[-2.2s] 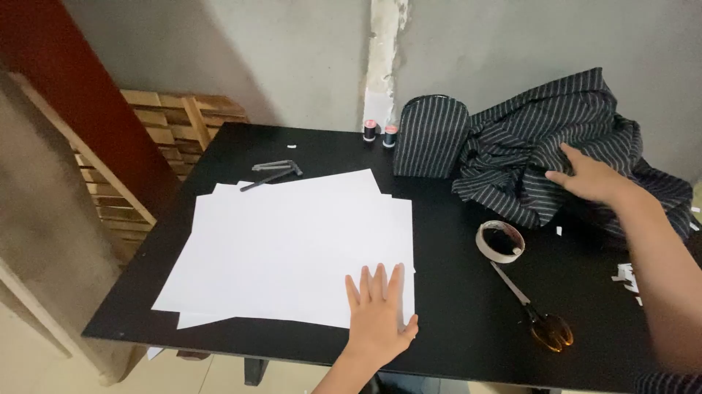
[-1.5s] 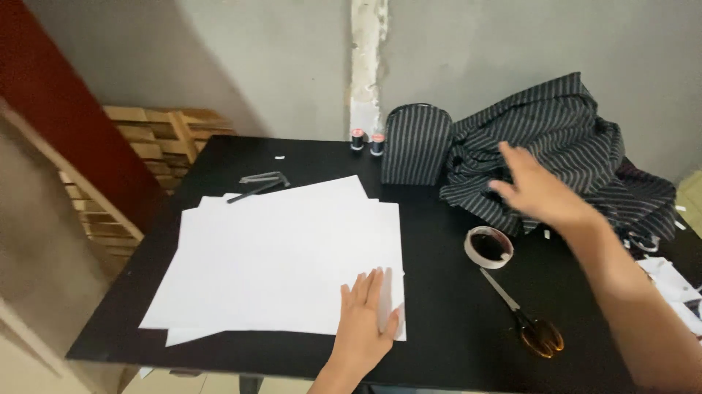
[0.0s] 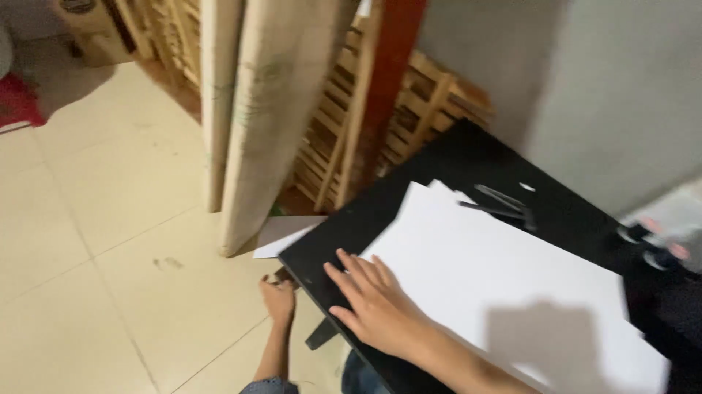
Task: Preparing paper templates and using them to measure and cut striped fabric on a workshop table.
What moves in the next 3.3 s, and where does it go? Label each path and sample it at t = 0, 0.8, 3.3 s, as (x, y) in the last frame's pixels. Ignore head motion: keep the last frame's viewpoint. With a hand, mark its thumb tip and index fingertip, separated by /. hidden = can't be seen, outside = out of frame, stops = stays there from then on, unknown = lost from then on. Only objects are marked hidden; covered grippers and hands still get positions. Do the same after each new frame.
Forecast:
small white paper sheet: (283, 234) (283, 234) (398, 265)
left hand: (285, 281)/(267, 276) (314, 237)/(314, 234) (257, 331)/(278, 327)
right hand: (332, 308)/(327, 266) (329, 279)/(330, 261) (530, 313)/(528, 325)

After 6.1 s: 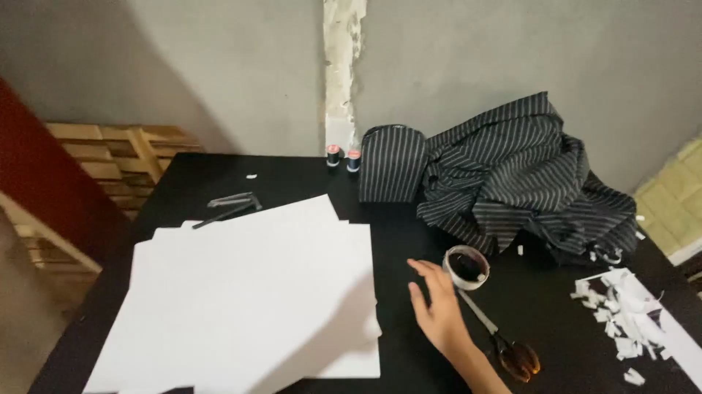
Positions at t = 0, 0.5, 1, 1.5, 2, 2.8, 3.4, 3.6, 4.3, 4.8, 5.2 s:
small white paper sheet: (280, 334) (280, 334) (280, 334) (280, 334) (280, 334) (280, 334) (280, 334) (280, 334) (284, 320) (298, 321) (303, 319)
roll of tape: (466, 267) (461, 262) (501, 271) (520, 269) (542, 271) stops
black striped fabric: (521, 181) (521, 181) (521, 181) (521, 181) (521, 181) (524, 163) (517, 160) (498, 198) (493, 215) (535, 148) (527, 175)
right hand: (416, 284)/(413, 262) (456, 256)/(480, 239) (489, 284)/(499, 268) (509, 280)/(523, 258) (531, 262)/(568, 237) (642, 152)/(619, 144) (642, 199)/(610, 186) (531, 275)/(527, 270) (417, 293)/(423, 259) (574, 117)/(597, 82) (505, 184)/(506, 175)

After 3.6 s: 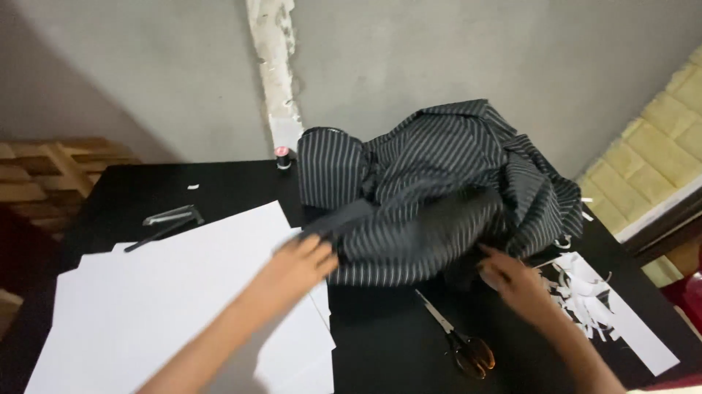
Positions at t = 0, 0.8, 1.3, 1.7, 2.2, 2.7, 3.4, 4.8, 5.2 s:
small white paper sheet: (258, 350) (236, 341) (254, 339) (258, 337) (262, 336) (261, 330) (273, 332) (285, 336) (285, 336)
black striped fabric: (450, 195) (447, 212) (483, 141) (479, 168) stops
striped zippered pouch: (331, 167) (331, 167) (331, 167) (331, 167) (331, 167) (324, 167) (308, 209) (305, 226) (310, 223)
yellow pencil: (448, 206) (448, 206) (448, 206) (448, 206) (447, 212) (383, 155) (339, 190) (394, 262) (392, 281)
left hand: (316, 271)/(329, 265) (277, 374)/(272, 351) (297, 376)/(283, 348) unknown
right hand: (485, 272)/(482, 266) (373, 301)/(377, 264) (515, 110)/(535, 72) (456, 180)/(456, 171) (454, 215)/(458, 212) (359, 169)/(377, 146) (313, 205)/(351, 213) (404, 262)/(391, 249) (377, 262)/(361, 267)

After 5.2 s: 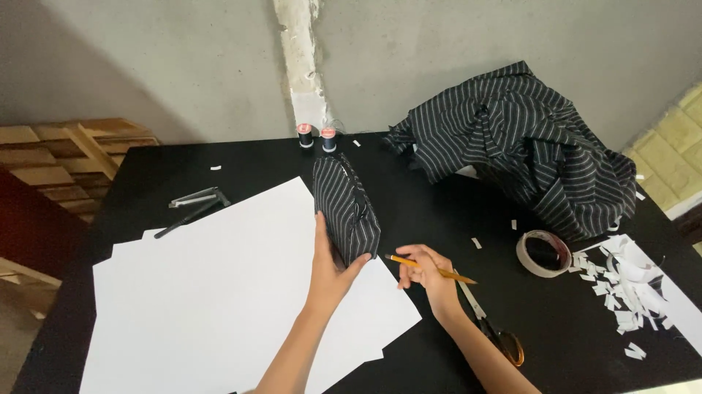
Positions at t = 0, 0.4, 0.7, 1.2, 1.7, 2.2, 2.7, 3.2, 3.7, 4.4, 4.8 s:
striped zippered pouch: (347, 210) (348, 209) (348, 208) (348, 208) (346, 210) (346, 209) (345, 210) (346, 211) (348, 214) (407, 166) (408, 179)
yellow pencil: (431, 269) (443, 237) (437, 248) (405, 281) (383, 286) (381, 290) (377, 295) (433, 278) (477, 279) (442, 197) (603, 325)
left hand: (368, 257)/(318, 211) (364, 263)/(325, 211) (363, 262)/(323, 214) (326, 241)/(316, 217) (324, 240)/(317, 218) (324, 240)/(317, 219) (324, 241)/(317, 220) (321, 241)/(317, 220) (266, 322)/(238, 281) (339, 381)/(332, 346) outside/(323, 362)
right hand: (414, 249)/(396, 254) (436, 229)/(425, 267) (445, 243)/(432, 226) (394, 260)/(370, 272) (361, 271)/(366, 290) (357, 279)/(360, 289) (353, 280)/(375, 297) (416, 259)/(414, 271) (441, 263)/(452, 237) (400, 197)/(451, 176) (603, 269)/(580, 256)

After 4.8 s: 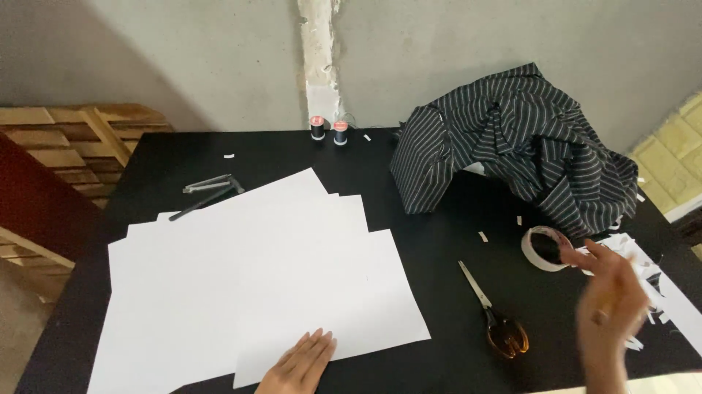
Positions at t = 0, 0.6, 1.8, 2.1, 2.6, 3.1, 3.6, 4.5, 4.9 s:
small white paper sheet: (324, 306) (335, 311) (341, 313) stops
black striped fabric: (532, 142) (532, 142) (506, 123) (507, 137) (509, 161) (519, 155) stops
yellow pencil: (607, 306) (605, 180) (625, 98) (622, 123) (598, 188) (375, 357) (409, 365) (510, 328) (520, 319)
left hand: (340, 385)/(334, 340) (367, 392)/(361, 358) (380, 349)/(375, 351) (396, 375)/(387, 352) (336, 308)/(320, 282) (259, 294)/(232, 265) outside/(327, 363) outside/(334, 387) (353, 375)/(341, 342)
right hand: (608, 255)/(586, 244) (550, 191)/(619, 152) (621, 104)/(607, 92) (622, 127)/(605, 120) (588, 193)/(606, 193) outside/(349, 340) (390, 360)/(380, 345) (486, 327)/(492, 303) (494, 312)/(506, 285)

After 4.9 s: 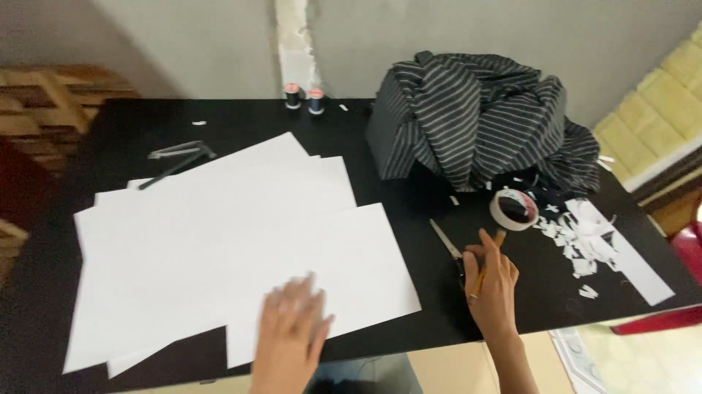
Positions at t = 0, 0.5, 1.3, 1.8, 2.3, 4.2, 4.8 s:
small white paper sheet: (317, 280) (317, 280) (325, 280) (324, 272) (310, 246) (647, 175) (462, 130)
striped zippered pouch: (388, 137) (388, 137) (388, 137) (388, 137) (388, 137) (399, 99) (321, 129)
yellow pencil: (487, 264) (398, 192) (408, 189) stops
scissors with amber handles: (458, 259) (458, 259) (475, 282) (476, 279) (448, 218) hidden (506, 205)
left hand: (329, 320)/(316, 290) (292, 309)/(206, 289) (290, 309)/(216, 297) (258, 287)/(251, 282) (210, 253)/(215, 237) (414, 116)/(386, 96) (359, 143)/(286, 134)
right hand: (463, 259)/(475, 235) (406, 205)/(415, 202) (477, 297)/(492, 290) (485, 309)/(487, 303) (417, 238)/(439, 259) (659, 257)/(641, 254) (492, 187)/(481, 207)

